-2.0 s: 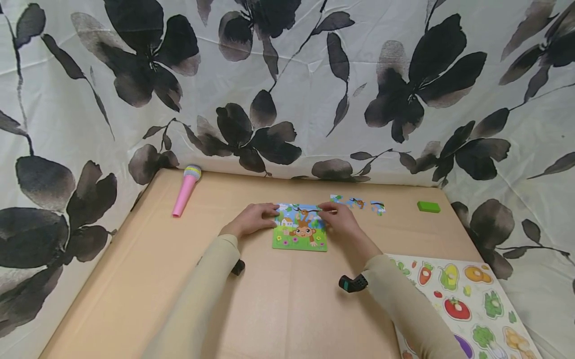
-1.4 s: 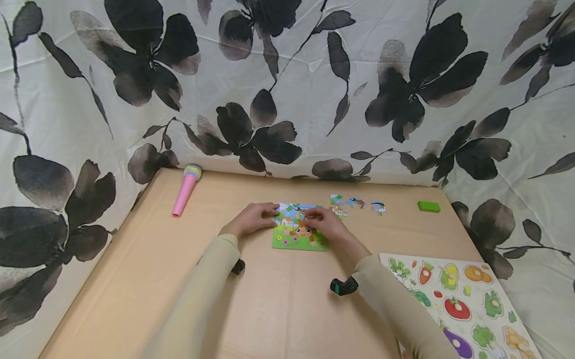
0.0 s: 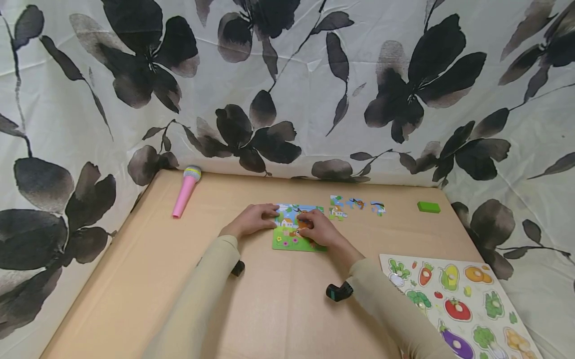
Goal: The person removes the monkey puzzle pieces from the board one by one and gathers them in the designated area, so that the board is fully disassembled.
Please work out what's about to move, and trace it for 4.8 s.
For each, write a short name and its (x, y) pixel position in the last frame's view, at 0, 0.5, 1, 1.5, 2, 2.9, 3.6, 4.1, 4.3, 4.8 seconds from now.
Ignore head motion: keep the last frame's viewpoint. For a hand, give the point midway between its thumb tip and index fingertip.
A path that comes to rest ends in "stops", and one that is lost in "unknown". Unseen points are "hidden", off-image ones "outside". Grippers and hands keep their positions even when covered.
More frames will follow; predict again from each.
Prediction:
puzzle piece with monkey face: (298, 225) (299, 225) (299, 225) (299, 225) (301, 224) (301, 224) (303, 224) (309, 221) (315, 221) (340, 216)
right hand: (296, 226) (295, 225) (296, 225) (296, 226) (296, 227) (295, 228) (295, 228) (304, 215) (311, 213) (337, 211)

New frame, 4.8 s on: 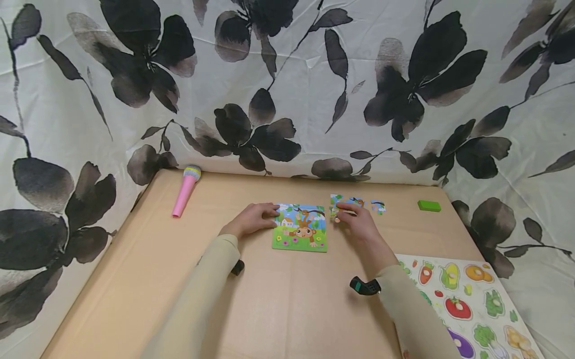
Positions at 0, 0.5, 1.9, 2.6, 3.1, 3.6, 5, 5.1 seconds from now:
puzzle piece with monkey face: (340, 215) (357, 219) stops
right hand: (336, 210) (356, 216) (358, 215) (311, 221) (313, 225) (310, 227) stops

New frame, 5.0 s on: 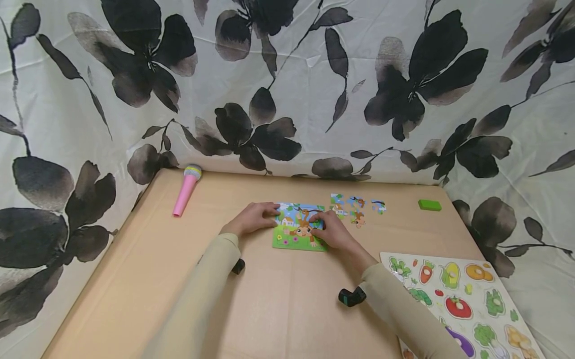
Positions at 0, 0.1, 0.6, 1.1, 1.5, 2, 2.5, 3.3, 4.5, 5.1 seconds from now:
blue and green puzzle piece: (316, 224) (316, 224) (319, 223) (319, 223) (327, 219) (352, 217) (382, 215) (380, 219) stops
right hand: (309, 229) (309, 229) (311, 226) (312, 226) (317, 220) (345, 215) (377, 215) (378, 222) (380, 223) (323, 221)

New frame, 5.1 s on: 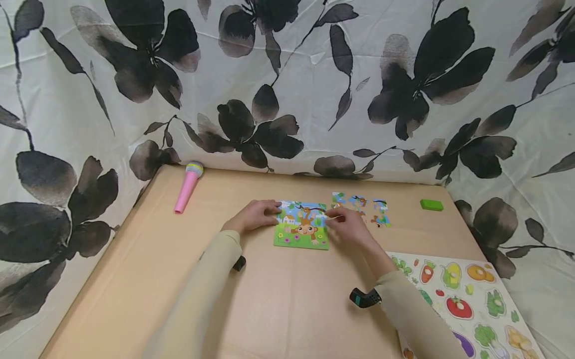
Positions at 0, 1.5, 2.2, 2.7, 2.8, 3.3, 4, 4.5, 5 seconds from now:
green corner puzzle piece with flowers: (284, 236) (284, 235) (286, 233) (286, 233) (286, 234) (286, 233) (294, 228) (323, 226) (342, 230)
right hand: (325, 220) (280, 236) (281, 236) (280, 240) (280, 239) (283, 235) (291, 226) (321, 222) (342, 230)

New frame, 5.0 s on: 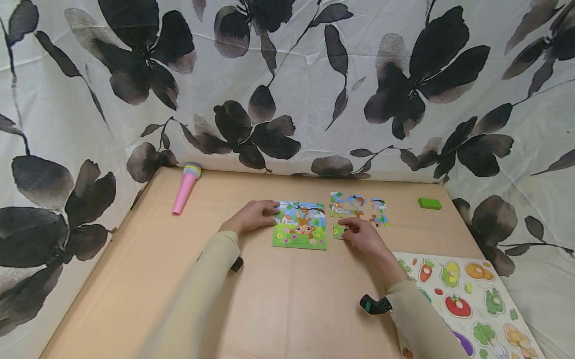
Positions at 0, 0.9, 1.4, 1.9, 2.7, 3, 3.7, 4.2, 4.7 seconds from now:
right hand: (340, 230) (334, 228) (332, 224) (307, 224) (301, 230) (301, 227) (298, 234) stops

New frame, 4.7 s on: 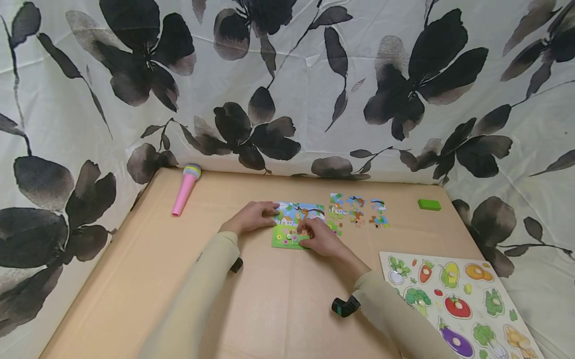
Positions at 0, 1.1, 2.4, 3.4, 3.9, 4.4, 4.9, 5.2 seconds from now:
green edge puzzle piece with pink flower: (299, 236) (299, 235) (317, 230) (359, 235) (355, 235) (355, 235) (355, 235) hidden
right hand: (296, 239) (296, 236) (312, 227) (358, 234) (357, 233) (357, 234) (353, 228) (332, 229)

